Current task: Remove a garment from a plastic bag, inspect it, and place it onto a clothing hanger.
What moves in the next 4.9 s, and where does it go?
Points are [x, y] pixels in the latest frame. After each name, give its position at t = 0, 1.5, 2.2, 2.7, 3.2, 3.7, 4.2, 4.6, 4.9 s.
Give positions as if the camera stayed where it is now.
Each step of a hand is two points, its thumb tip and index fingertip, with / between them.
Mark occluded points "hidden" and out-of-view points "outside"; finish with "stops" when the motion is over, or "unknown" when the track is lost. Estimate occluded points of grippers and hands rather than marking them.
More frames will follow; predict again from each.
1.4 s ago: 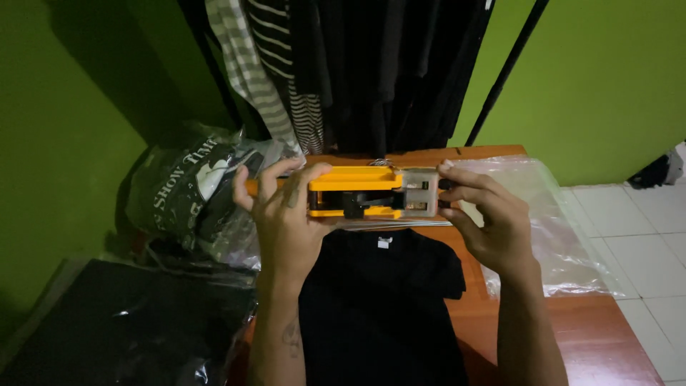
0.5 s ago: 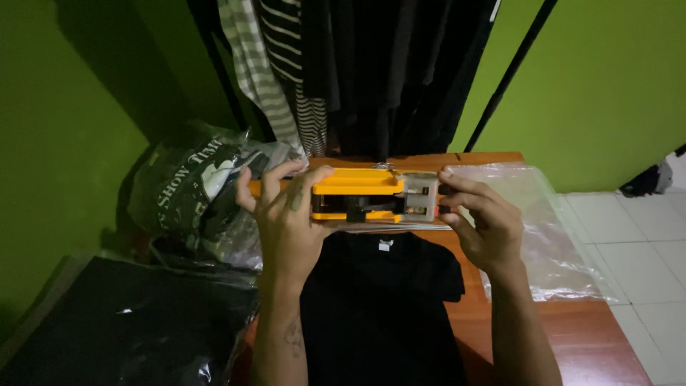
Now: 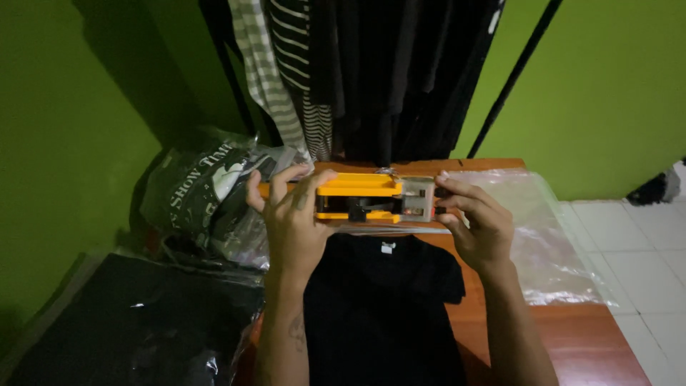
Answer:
left hand: [351, 204]/[331, 168] [369, 210]/[335, 172] [365, 207]/[333, 169] [366, 210]/[332, 171] stops

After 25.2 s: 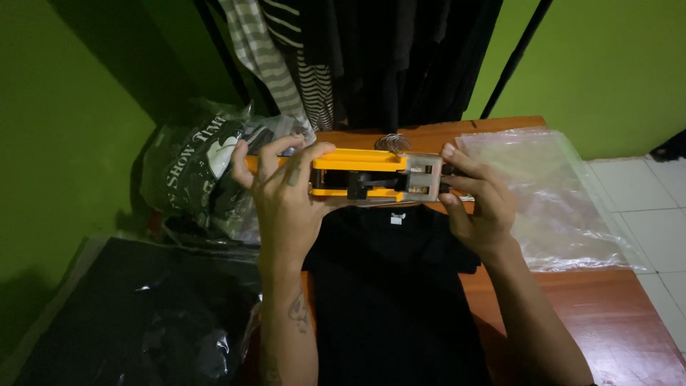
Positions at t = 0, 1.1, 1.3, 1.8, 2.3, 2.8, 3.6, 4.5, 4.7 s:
right hand: [439, 186]/[449, 178] [441, 189]/[447, 180] [434, 192]/[445, 179] [453, 179]/[456, 159] [448, 172]/[450, 165] stops

